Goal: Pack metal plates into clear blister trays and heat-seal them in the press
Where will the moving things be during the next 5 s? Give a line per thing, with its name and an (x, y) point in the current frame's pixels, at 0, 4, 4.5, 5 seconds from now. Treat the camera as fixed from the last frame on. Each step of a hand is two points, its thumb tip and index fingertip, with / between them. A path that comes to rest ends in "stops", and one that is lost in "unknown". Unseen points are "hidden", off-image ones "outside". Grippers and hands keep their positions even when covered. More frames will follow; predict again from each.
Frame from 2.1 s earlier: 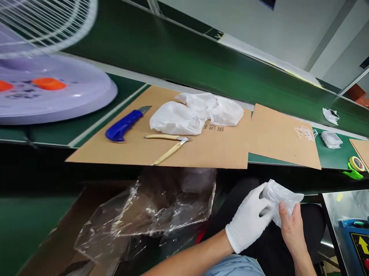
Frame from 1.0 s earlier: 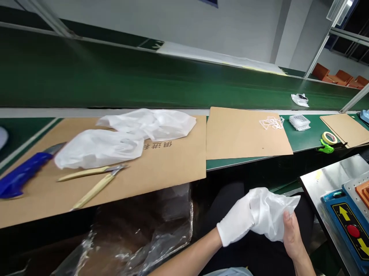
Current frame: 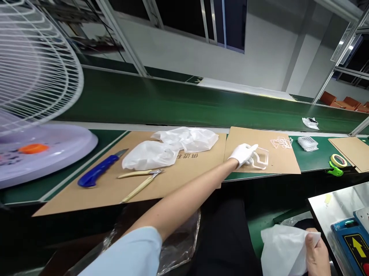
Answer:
thin white gasket frame: hidden hidden (281, 206) (292, 207)

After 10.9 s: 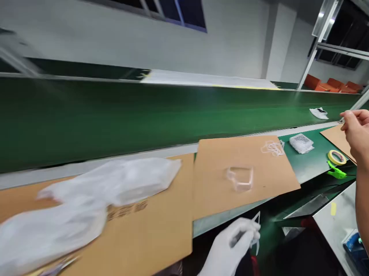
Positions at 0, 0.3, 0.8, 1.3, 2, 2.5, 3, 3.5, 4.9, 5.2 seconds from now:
thin white gasket frame: hidden (251, 236) outside outside outside (243, 223) (236, 174) stops
right hand: (344, 116)/(340, 121) (248, 242)/(242, 233) outside outside outside/(263, 261) (255, 211)/(257, 208) (246, 169)/(249, 170) (245, 167)/(247, 168) (245, 176)/(251, 169) (247, 171)/(252, 165)

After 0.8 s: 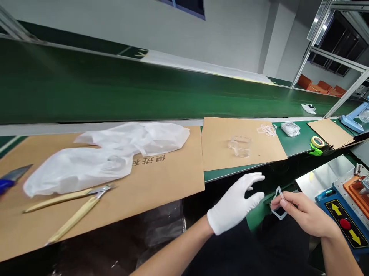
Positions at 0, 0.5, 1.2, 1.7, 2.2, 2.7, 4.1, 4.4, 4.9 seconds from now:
thin white gasket frame: (279, 203) (275, 201) (258, 189) (244, 166) (238, 141) (237, 142) (238, 143) (238, 144) (238, 146)
left hand: (262, 194)/(266, 181) (272, 196)/(269, 203) (257, 190)/(254, 198) (234, 161)/(235, 163) (232, 135)/(234, 136) (230, 135)/(233, 135) (230, 136)/(233, 134) (228, 134)/(230, 132) (233, 137)/(234, 139)
right hand: (280, 200)/(271, 207) (281, 195)/(279, 200) (261, 189)/(257, 185) (253, 157)/(254, 160) (246, 136)/(248, 140) (245, 136)/(246, 140) (244, 143)/(249, 142) (246, 140)/(249, 139) (243, 137)/(245, 139)

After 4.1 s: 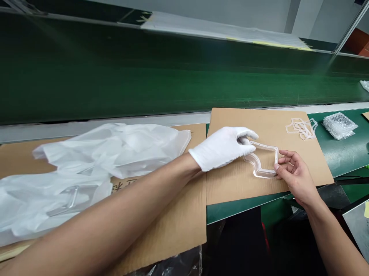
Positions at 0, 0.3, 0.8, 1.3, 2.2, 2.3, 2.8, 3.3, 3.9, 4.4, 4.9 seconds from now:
left hand: (252, 147)/(256, 140) (248, 142)/(251, 136) (256, 147)/(257, 148) (263, 151)/(260, 148) (264, 147)/(260, 152) (260, 144)/(256, 153) (255, 140)/(251, 152) (252, 145)/(254, 150) (255, 157)/(255, 152) (258, 148)/(257, 149) (261, 150)/(261, 153)
right hand: (274, 163)/(279, 154) (277, 158)/(280, 150) (272, 148)/(273, 149) (266, 150)/(267, 150) (266, 147)/(268, 151) (267, 147)/(268, 150) (276, 148)/(273, 148) (274, 150)/(272, 149) (267, 161)/(277, 144) (276, 152)/(278, 146) (276, 152)/(276, 148)

